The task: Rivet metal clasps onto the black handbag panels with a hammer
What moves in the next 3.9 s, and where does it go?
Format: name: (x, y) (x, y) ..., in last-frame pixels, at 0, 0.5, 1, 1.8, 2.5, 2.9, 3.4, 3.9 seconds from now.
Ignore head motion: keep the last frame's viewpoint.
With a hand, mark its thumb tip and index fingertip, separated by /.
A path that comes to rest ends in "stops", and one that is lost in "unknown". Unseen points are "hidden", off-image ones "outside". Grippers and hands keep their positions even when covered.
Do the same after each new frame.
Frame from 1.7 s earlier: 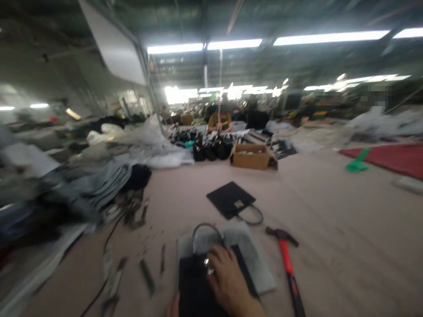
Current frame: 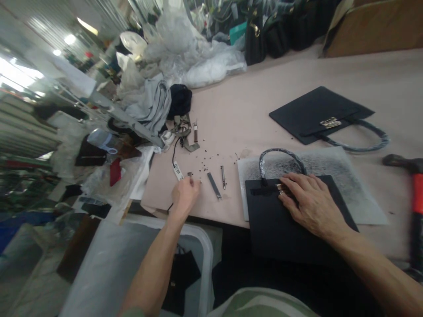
metal double-prong punch tool: (191, 181) (194, 188) (227, 184) (238, 192) (242, 194) (242, 194) (236, 191) (239, 186)
left hand: (197, 181)/(193, 185) (199, 193)/(191, 196) (233, 190)/(231, 185) (246, 196)/(247, 191) (249, 197)/(252, 193) (248, 196)/(251, 192) (244, 193)/(244, 190) (247, 191)/(248, 188)

